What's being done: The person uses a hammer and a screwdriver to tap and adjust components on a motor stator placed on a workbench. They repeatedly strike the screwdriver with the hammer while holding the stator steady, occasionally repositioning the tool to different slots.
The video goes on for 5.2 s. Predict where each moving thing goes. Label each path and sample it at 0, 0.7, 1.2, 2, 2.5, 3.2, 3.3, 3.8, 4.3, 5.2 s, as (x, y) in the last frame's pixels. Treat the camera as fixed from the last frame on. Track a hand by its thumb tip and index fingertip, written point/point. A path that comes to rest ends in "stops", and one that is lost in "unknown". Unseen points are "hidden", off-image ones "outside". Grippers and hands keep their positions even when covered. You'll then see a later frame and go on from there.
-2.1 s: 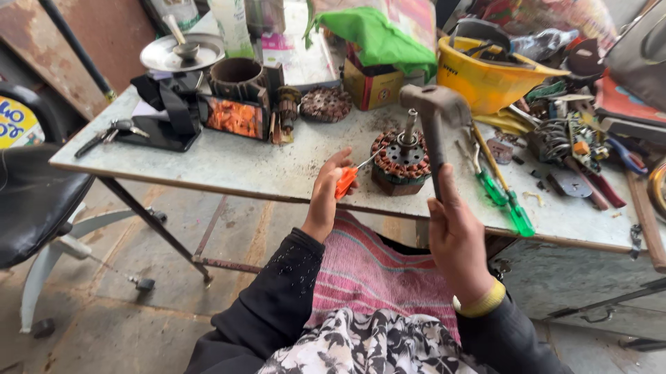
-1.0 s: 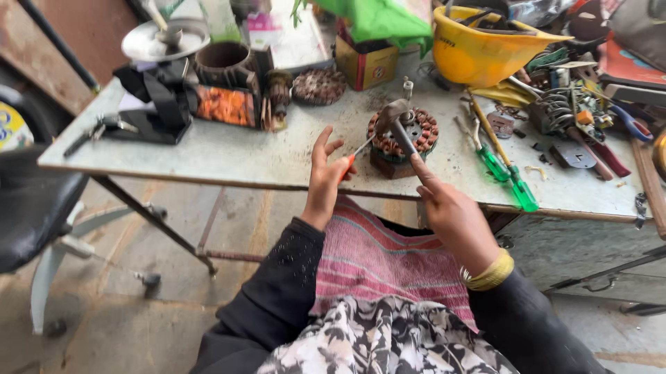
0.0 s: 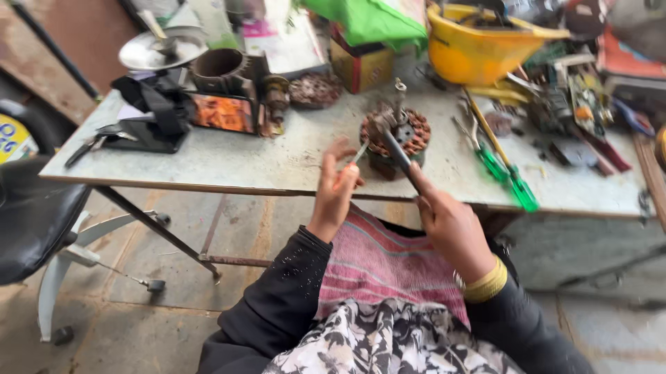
claw hammer with dark handle: (398, 154) (465, 141) (450, 138) (464, 152) stops
orange-handled scissors: (355, 163) (371, 182) (369, 174) (370, 168) (371, 165) (370, 166) (369, 166) (357, 167) (348, 153) (356, 166)
copper-wound motor stator with shaft: (396, 135) (396, 135) (396, 135) (404, 116) (405, 115) (408, 119) (406, 119) (406, 132) stops
left hand: (354, 165)/(349, 136) (378, 187)/(379, 160) (378, 176)/(379, 155) (375, 170)/(379, 151) (377, 167)/(380, 149) (378, 165)/(375, 144) (376, 165)/(370, 144) (364, 161)/(358, 159) (341, 152)/(351, 145) (350, 158)/(352, 148)
right hand: (421, 200)/(417, 160) (466, 185)/(473, 154) (455, 146)/(449, 127) (411, 100)/(412, 94) (410, 97)/(414, 91) (422, 98)/(426, 86) (428, 97)/(435, 81) (439, 152)/(450, 130) (431, 199)/(431, 180) (429, 202)/(431, 180)

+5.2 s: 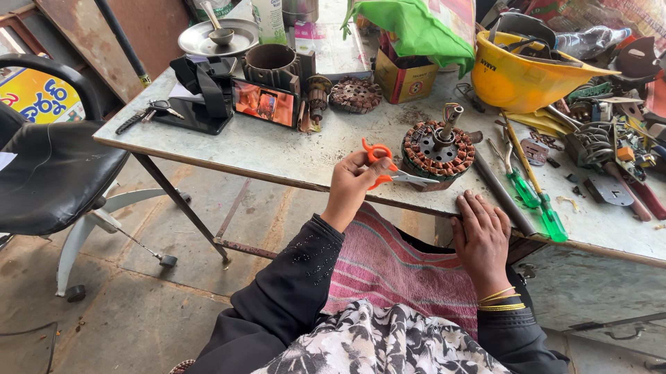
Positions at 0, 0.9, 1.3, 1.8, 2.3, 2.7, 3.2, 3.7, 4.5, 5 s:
orange-handled scissors: (389, 172) (383, 162) (380, 154) (390, 163) (404, 179) (398, 189) (395, 178) (405, 178) (401, 167) (404, 171)
left hand: (386, 163)/(388, 155) (372, 154)/(372, 142) (370, 154)/(368, 148) (379, 164)/(379, 156) (402, 189)/(399, 179) (394, 202)/(392, 190) (397, 188)/(390, 178) (403, 185)/(412, 168) (394, 166)/(405, 165) (403, 173)/(407, 168)

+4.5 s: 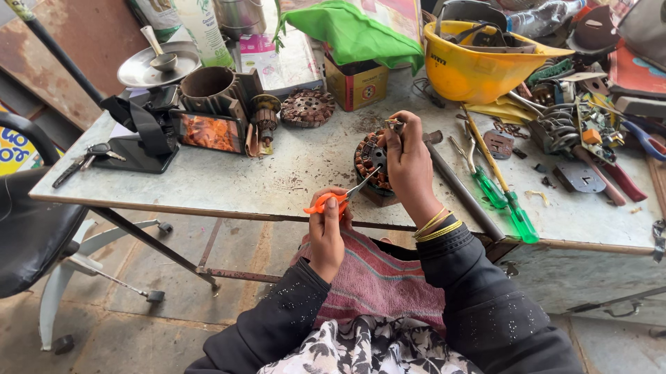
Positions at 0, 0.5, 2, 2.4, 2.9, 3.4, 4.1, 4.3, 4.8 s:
orange-handled scissors: (339, 198) (341, 203) (333, 192) (331, 192) (333, 193) (335, 192) (333, 170) (340, 175) (348, 181)
copper-wound motor stator with shaft: (386, 160) (384, 161) (378, 158) (375, 158) (379, 156) (386, 157) (399, 144) (401, 143) (392, 146)
left hand: (330, 200)/(345, 195) (341, 206)/(345, 200) (319, 181)/(338, 167) (320, 181)/(342, 170) (321, 179)/(342, 179) (326, 188)/(342, 182) (320, 153)/(340, 165) (329, 162)/(344, 172) (355, 174)/(359, 170)
right hand: (390, 131)/(397, 117) (388, 131)/(396, 118) (383, 130)/(391, 115) (380, 129)/(388, 115) (384, 129)/(394, 115) (385, 128)/(394, 114) (400, 130)/(402, 102) (404, 130)/(408, 102) (403, 127)/(408, 106)

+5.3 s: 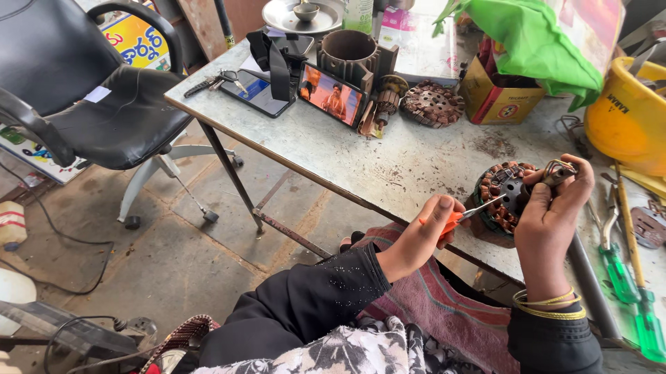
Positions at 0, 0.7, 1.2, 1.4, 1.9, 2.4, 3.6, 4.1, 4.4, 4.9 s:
claw hammer with dark handle: (581, 260) (581, 260) (581, 260) (581, 260) (581, 260) (581, 260) hidden (570, 256) (573, 247) outside
orange-handled scissors: (455, 218) (448, 213) (447, 216) (450, 216) (440, 210) (433, 212) stops
copper-wound motor stator with shaft: (513, 196) (514, 197) (523, 199) (531, 200) (536, 202) (524, 202) (506, 207) stops
left hand: (443, 201)/(460, 212) (463, 208)/(457, 207) (455, 203)/(455, 208) (458, 205)/(458, 210) (455, 204)/(446, 212) (454, 208)/(446, 213) (427, 192)/(451, 190) (423, 192)/(452, 186) (421, 193)/(451, 189) (422, 191)/(453, 182)
right hand: (540, 183)/(563, 161) (543, 186)/(567, 161) (550, 186)/(579, 160) (556, 186)/(585, 160) (558, 190)/(590, 161) (499, 196)/(575, 163) (522, 212)/(581, 188) (567, 276)/(594, 274) (576, 277)/(594, 266) (604, 328)/(647, 297)

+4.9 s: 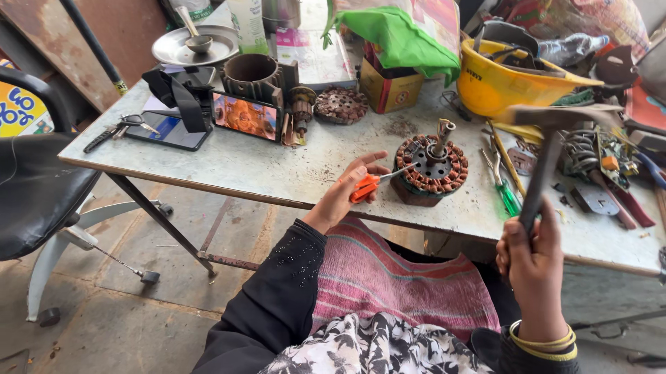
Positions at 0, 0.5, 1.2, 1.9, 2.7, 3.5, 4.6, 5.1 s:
claw hammer with dark handle: (542, 171) (446, 185) (479, 184) (432, 192) (440, 203) (486, 175) (431, 194) (432, 193)
orange-handled scissors: (371, 182) (367, 184) (367, 184) (366, 186) (363, 186) stops
left hand: (362, 167)/(384, 155) (359, 171)/(379, 157) (358, 172)/(375, 160) (359, 175)/(374, 164) (356, 173)/(373, 166) (370, 195)/(372, 167) (359, 176)/(373, 183) (360, 178)/(375, 183)
right hand: (513, 226)/(530, 195) (459, 241)/(462, 205) (471, 239)/(492, 204) (438, 246)/(443, 207) (446, 253)/(454, 217) (480, 240)/(501, 203) (447, 250)/(453, 210) (447, 247)/(452, 209)

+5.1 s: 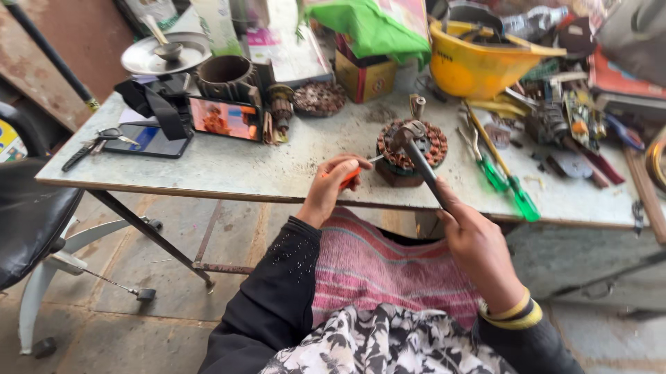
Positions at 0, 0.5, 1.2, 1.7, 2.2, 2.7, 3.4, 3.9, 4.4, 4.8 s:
claw hammer with dark handle: (421, 166) (420, 168) (422, 166) (422, 171) (427, 177) (429, 176) (439, 177) stops
orange-handled scissors: (354, 172) (360, 164) (350, 166) (352, 172) (367, 192) (360, 177) (379, 186) (391, 201) (355, 192) (361, 181)
left hand: (352, 161)/(366, 164) (359, 164)/(373, 169) (362, 162)/(374, 164) (362, 169)/(374, 170) (377, 186)/(384, 183) (357, 159)/(377, 168) (387, 177)/(396, 176) (392, 206)/(399, 184) (360, 198)/(355, 183) (359, 189)/(358, 184)
right hand: (441, 215)/(442, 178) (434, 217)/(434, 181) (435, 214)/(437, 180) (436, 219)/(436, 183) (434, 221)/(440, 188) (437, 223)/(442, 188) (446, 225)/(453, 189) stops

